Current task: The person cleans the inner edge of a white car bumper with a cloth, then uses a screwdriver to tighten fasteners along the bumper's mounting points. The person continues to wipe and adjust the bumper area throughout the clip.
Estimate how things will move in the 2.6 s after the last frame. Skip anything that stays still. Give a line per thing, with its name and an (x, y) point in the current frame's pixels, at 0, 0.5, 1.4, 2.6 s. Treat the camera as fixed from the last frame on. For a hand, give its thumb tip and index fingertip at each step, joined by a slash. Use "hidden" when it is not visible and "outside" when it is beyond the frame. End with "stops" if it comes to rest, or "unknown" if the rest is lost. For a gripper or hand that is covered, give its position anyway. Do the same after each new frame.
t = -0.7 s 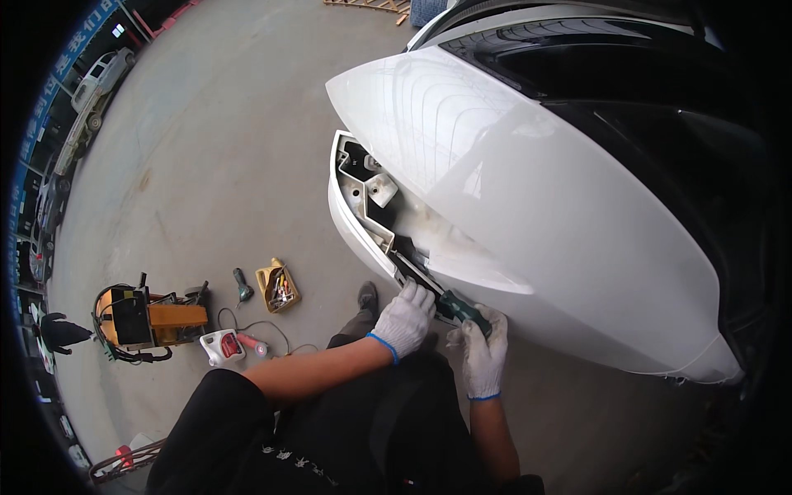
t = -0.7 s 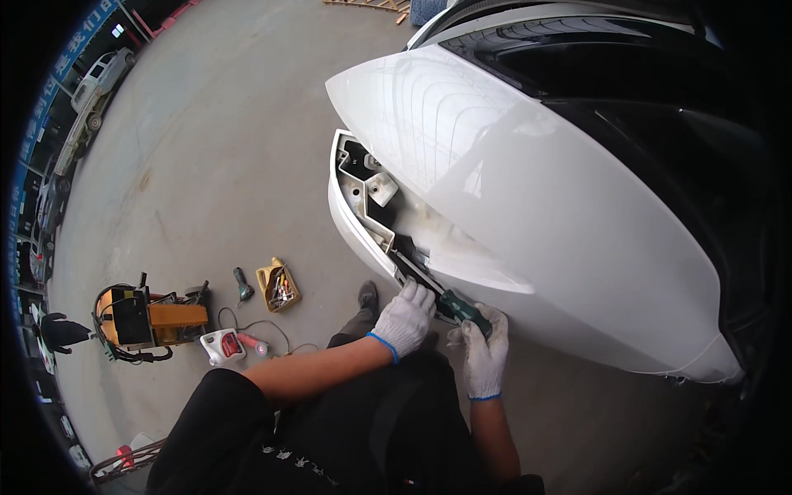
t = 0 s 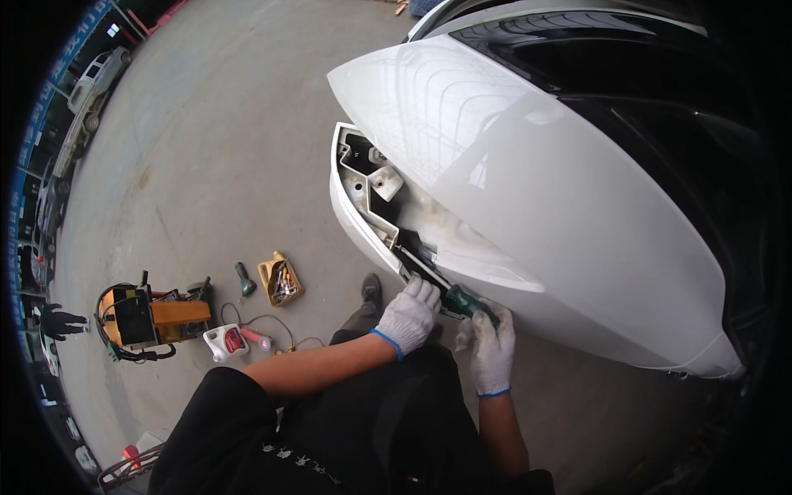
green-handled screwdriver: (452, 291) (447, 294) (451, 295) (263, 229)
left hand: (430, 314)/(429, 300) (432, 314)/(433, 297) (445, 313)/(447, 296) (272, 336)/(273, 339)
right hand: (484, 309)/(479, 305) (464, 324)/(470, 304) (454, 315)/(466, 305) (261, 240)/(267, 224)

